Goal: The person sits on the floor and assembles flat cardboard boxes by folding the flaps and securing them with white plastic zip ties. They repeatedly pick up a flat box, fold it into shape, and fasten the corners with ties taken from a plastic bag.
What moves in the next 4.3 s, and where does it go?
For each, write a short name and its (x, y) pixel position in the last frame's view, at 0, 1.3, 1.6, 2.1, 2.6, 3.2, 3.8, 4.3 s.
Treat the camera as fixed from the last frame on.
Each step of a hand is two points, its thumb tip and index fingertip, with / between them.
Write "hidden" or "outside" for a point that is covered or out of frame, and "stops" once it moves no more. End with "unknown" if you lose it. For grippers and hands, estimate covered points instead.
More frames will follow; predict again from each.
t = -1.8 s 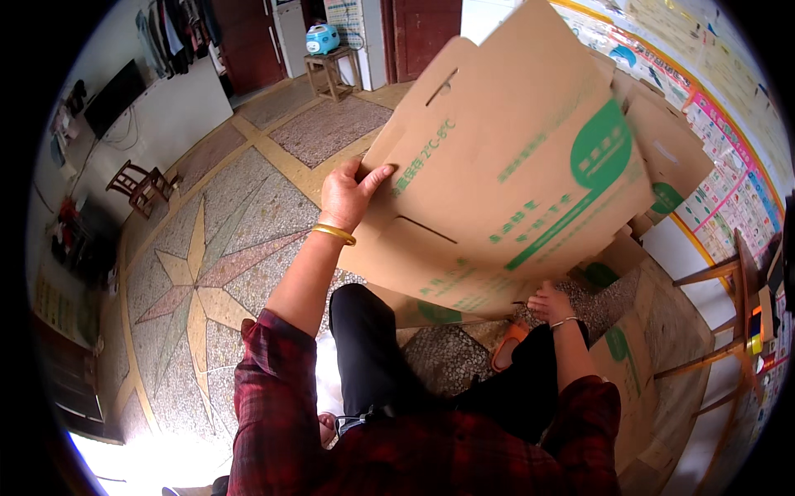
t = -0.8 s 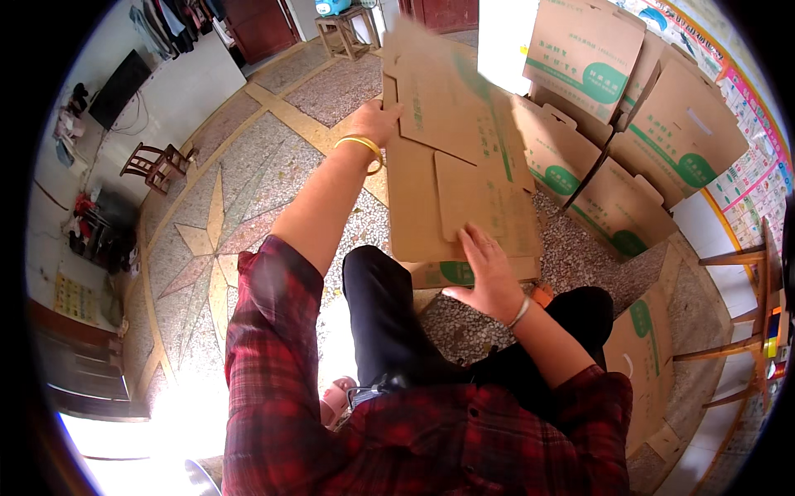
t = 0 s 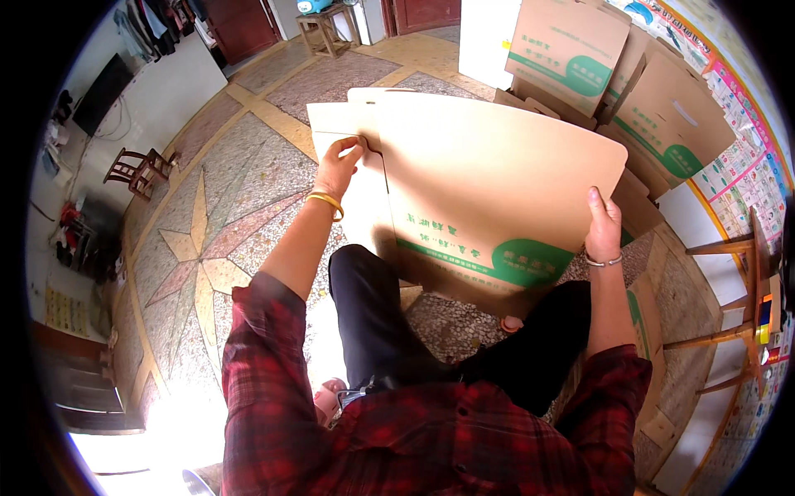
flat brown cardboard box with green print: (466, 198) (437, 200) (435, 195) (455, 200) (459, 199) (443, 198) stops
left hand: (358, 144)/(348, 137) (343, 146)/(357, 139) (344, 156)/(368, 159) (467, 179)/(452, 176) (471, 173)/(462, 174) (423, 173)/(402, 171) (426, 173)/(395, 183) (425, 188)/(405, 190)
right hand: (589, 190)/(580, 180) (569, 158)/(558, 158) (554, 159)/(545, 158) (553, 192)/(563, 180) (490, 224)/(498, 202) (486, 224)/(496, 201) (426, 236)/(444, 201) (431, 223)/(446, 202)

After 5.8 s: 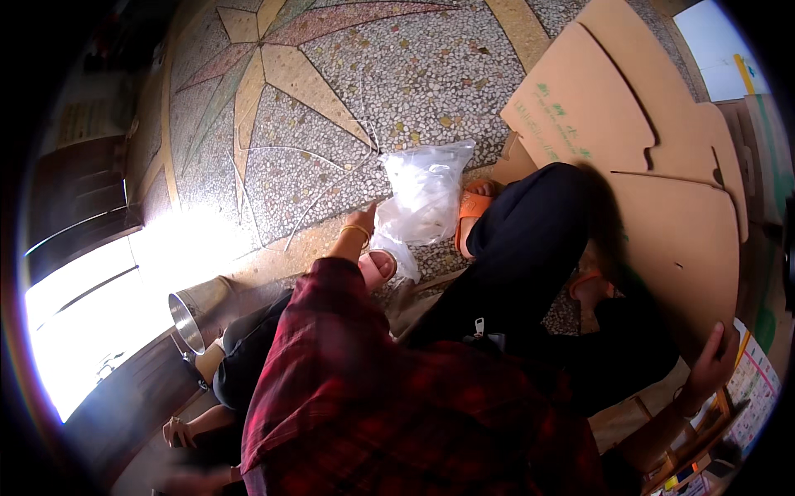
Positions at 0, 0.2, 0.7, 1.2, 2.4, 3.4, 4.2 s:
translucent white plastic bag: (422, 196) (422, 196) (422, 190) (417, 188) (421, 181) (414, 180) (413, 191)
left hand: (378, 204)/(371, 226) (387, 210)/(392, 230) (379, 191)/(388, 194) (384, 198)/(384, 194) (434, 167)/(432, 163) (426, 179)/(422, 176) (427, 215)/(423, 214)
right hand: (721, 327)/(728, 322) (725, 328)/(734, 325) (728, 325)/(734, 323) (729, 323)/(736, 318) (729, 352)/(738, 350) (720, 349)/(731, 346) (724, 342)/(732, 340)

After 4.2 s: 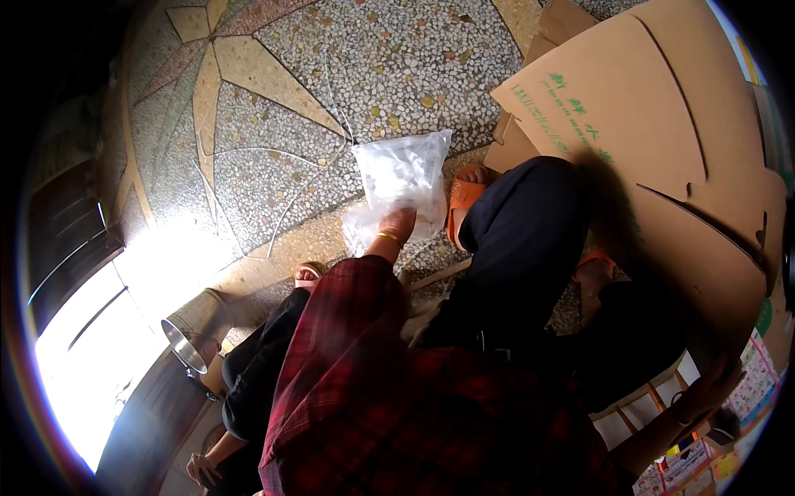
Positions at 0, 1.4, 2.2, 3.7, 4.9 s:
flat brown cardboard box with green print: (671, 184) (669, 183) (673, 184) (723, 432) (723, 432)
translucent white plastic bag: (400, 184) (402, 185) (399, 182) outside outside
white plastic handle strap: hidden hidden hidden (666, 462) (652, 360)
white slotted plastic handle plate: hidden hidden hidden (702, 440) (727, 362)
left hand: (417, 210)/(413, 208) (421, 207)/(418, 216) (404, 205)/(401, 209) (713, 437)/(719, 427) (721, 363)/(724, 358)
right hand: (726, 357)/(733, 353) (726, 364)/(738, 359) (726, 365)/(735, 360) (669, 447)/(678, 453) (634, 376)/(647, 362)

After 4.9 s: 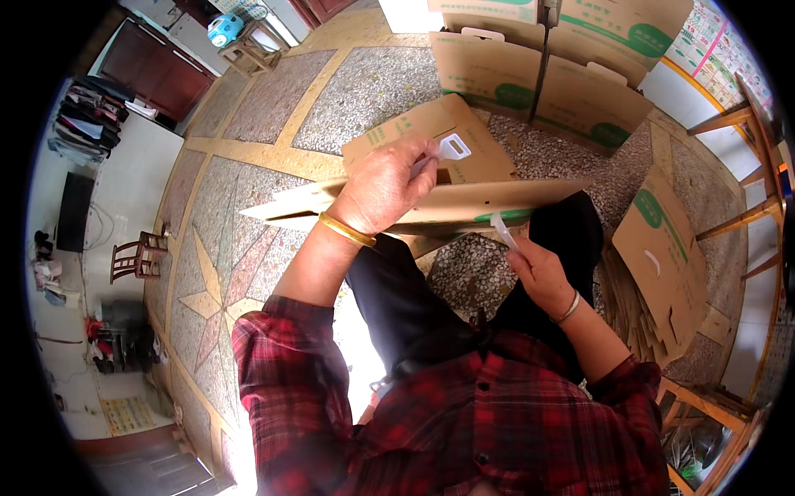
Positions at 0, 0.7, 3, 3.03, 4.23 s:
flat brown cardboard box with green print: (437, 202) (437, 223) (452, 204) (448, 199) (441, 192)
white slotted plastic handle plate: (445, 151) (463, 180) hidden hidden hidden
left hand: (427, 166)/(429, 160) (458, 192)/(457, 196) (469, 182)/(485, 182) (466, 176)/(480, 177) (480, 164)/(493, 161)
right hand: (513, 257)/(505, 238) (498, 239)/(501, 227) (504, 201)/(500, 196) (502, 189)/(497, 183) (491, 181)/(493, 178)

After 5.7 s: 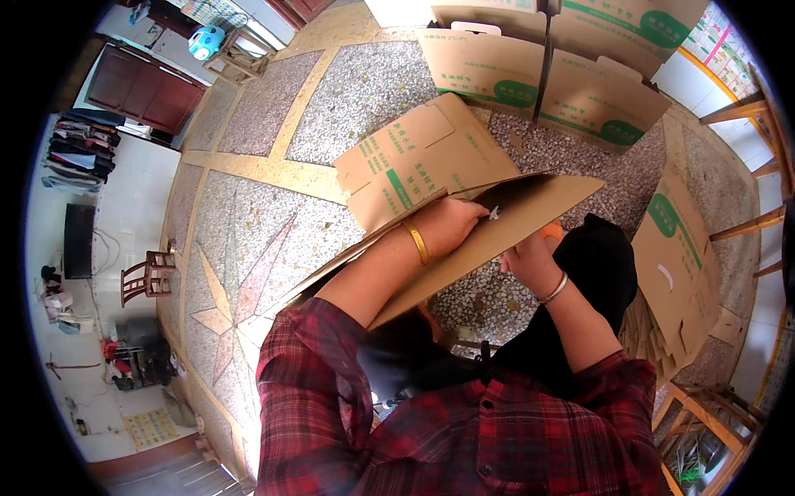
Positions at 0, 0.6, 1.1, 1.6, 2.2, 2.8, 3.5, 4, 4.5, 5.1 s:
flat brown cardboard box with green print: (435, 242) (437, 238) (435, 236) (438, 241) (440, 234) (442, 228) (440, 228) (439, 279) (441, 286) (438, 276)
white plastic handle strap: (494, 215) (491, 211) (491, 210) (495, 213) (492, 215) (491, 212) (492, 212) (493, 282) (500, 295) (500, 281)
left hand: (477, 221)/(485, 213) (479, 223)/(478, 218) (488, 210)/(490, 193) (491, 212)/(502, 203) (486, 214)/(493, 209) (487, 209)/(484, 195) (488, 210)/(488, 201) (490, 280)/(493, 274) (500, 288)/(501, 283) (493, 282)/(492, 278)
right hand: (499, 243)/(497, 243) (493, 236)/(497, 230) (493, 229)/(497, 220) (488, 231)/(491, 219) (484, 234)/(487, 223) (490, 234)/(491, 229) (485, 242)/(486, 231) (499, 318)/(497, 305) (536, 323)/(538, 316) (517, 278)/(512, 274)

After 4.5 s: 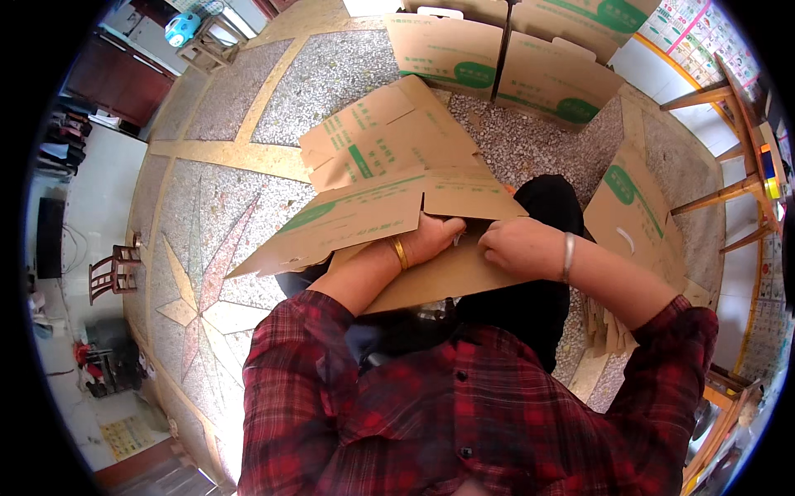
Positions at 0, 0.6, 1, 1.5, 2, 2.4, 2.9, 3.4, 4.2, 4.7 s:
white plastic handle strap: (456, 239) (456, 229) (446, 229) (445, 229) (457, 254) (464, 253) (462, 251) (464, 236) (465, 213) (455, 219)
left hand: (455, 232)/(456, 227) (448, 229)/(447, 226) (438, 230)/(435, 223) (443, 213)/(447, 196) (450, 260)/(455, 254) (466, 240)/(472, 227) (443, 251)/(451, 247) (445, 235)/(454, 231) (450, 215)/(463, 207) (439, 212)/(448, 200)
right hand: (493, 259)/(494, 254) (471, 225)/(467, 223) (461, 228)/(460, 226) (458, 229)/(458, 226) (475, 260)/(477, 255) (483, 254)/(485, 249) (479, 253)/(481, 249) (483, 234)/(484, 233) (529, 290)/(525, 295) (445, 260)/(447, 240)

